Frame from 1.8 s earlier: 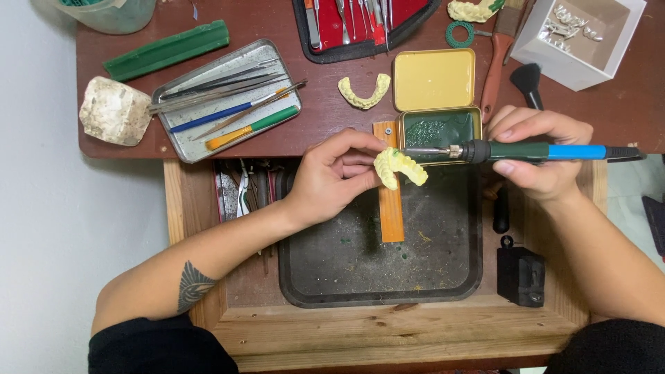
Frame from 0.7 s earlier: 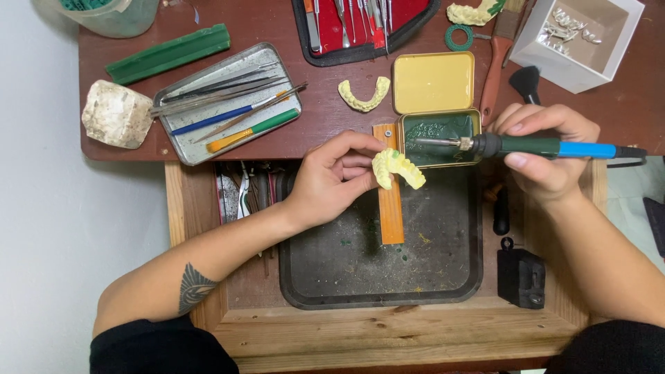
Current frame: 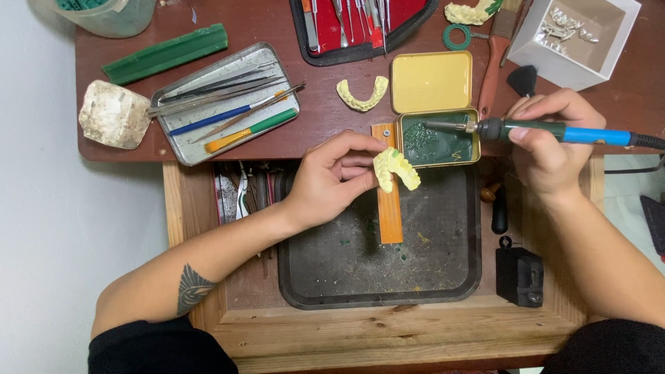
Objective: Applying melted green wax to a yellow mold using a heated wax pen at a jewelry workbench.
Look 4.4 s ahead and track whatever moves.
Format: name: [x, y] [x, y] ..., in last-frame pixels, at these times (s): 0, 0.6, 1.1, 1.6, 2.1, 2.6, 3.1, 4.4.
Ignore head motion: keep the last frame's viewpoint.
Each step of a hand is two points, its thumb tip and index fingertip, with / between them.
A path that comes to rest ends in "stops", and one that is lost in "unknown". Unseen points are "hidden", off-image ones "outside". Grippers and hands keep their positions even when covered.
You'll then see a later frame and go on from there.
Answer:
green and blue heated wax pen: [535, 132] [535, 131] [535, 131] [540, 141] [523, 153] stops
left hand: [382, 178]/[382, 148] [384, 179]/[382, 150] [382, 179]/[379, 155] [383, 180]/[378, 155] stops
right hand: [514, 129]/[527, 120] [516, 127]/[527, 120] [516, 127]/[527, 119] [523, 143]/[528, 125] [495, 166]/[499, 140] stops

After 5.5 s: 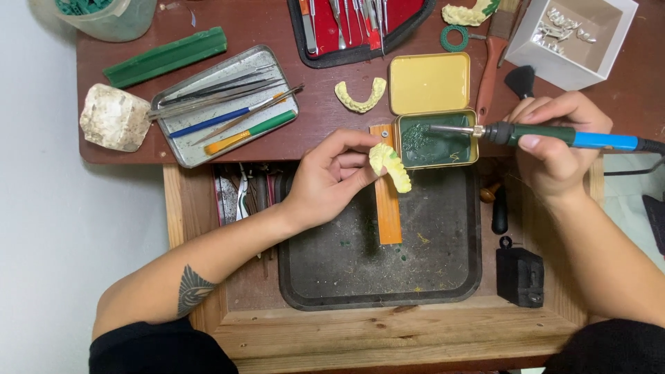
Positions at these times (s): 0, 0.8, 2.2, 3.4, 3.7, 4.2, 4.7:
green and blue heated wax pen: [541, 136] [532, 132] [538, 141] [522, 153] stops
right hand: [525, 136]/[532, 123] [511, 128]/[522, 121] [520, 143]/[526, 128] [497, 164]/[501, 142] stops

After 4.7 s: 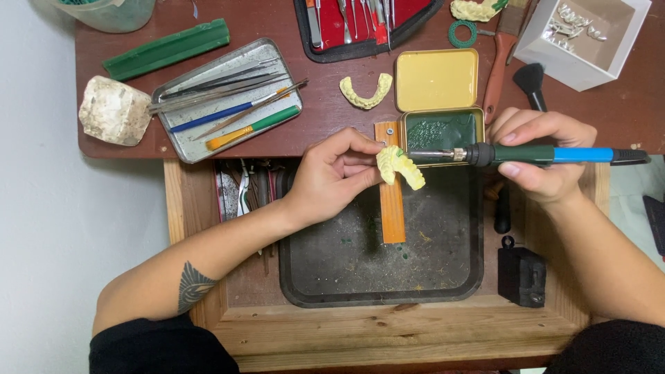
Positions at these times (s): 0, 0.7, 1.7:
green and blue heated wax pen: [530, 155] [532, 153] [556, 143]
right hand: [502, 165]/[507, 141] [504, 163]/[510, 141] [535, 147]/[540, 127]

